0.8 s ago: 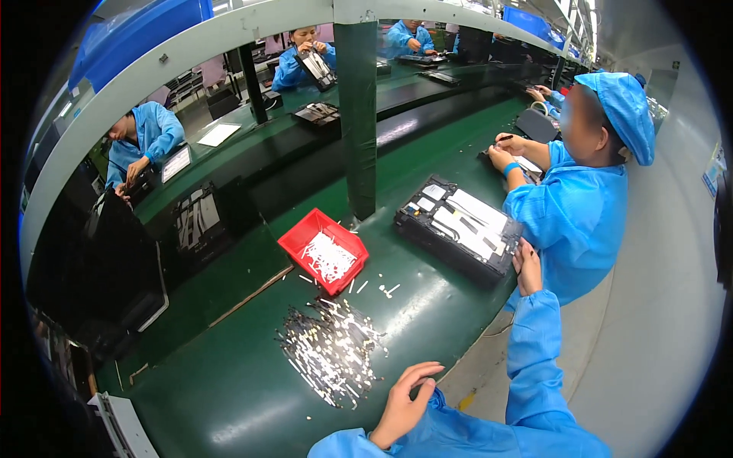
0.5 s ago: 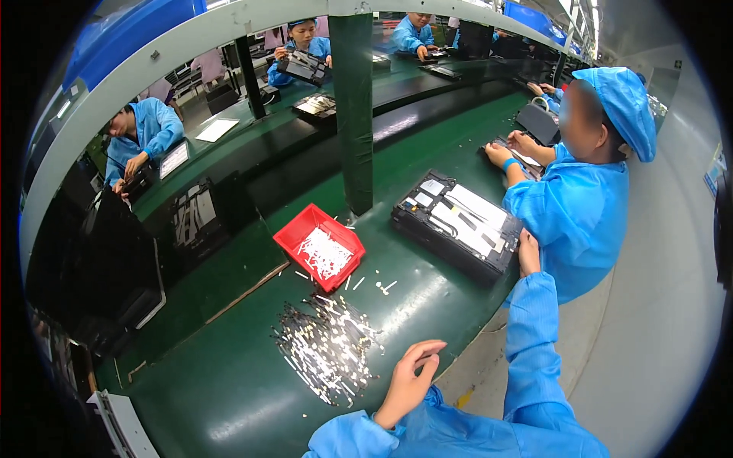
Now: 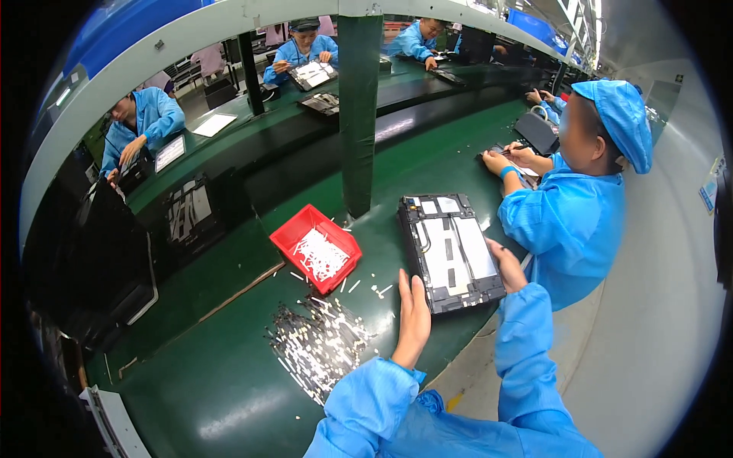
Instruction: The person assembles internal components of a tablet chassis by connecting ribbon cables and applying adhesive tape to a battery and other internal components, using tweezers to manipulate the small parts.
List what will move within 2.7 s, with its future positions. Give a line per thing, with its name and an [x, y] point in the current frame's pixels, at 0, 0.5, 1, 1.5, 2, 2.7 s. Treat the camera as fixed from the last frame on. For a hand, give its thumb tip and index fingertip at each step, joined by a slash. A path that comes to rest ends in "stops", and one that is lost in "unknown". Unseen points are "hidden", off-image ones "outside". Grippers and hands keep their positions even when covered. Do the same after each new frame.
stack of black tablet chassis: [451, 252] [461, 285] [280, 385] [253, 410] [249, 405] [249, 405]
left hand: [417, 281]/[400, 272] [432, 322]/[414, 302] outside/[261, 450] outside/[246, 455] [243, 457]/[232, 437] outside/[251, 448]
right hand: [494, 239]/[480, 239] [508, 284]/[493, 278] [347, 385]/[330, 357] [288, 392]/[276, 377] [335, 370]/[345, 358] [301, 426]/[303, 421]

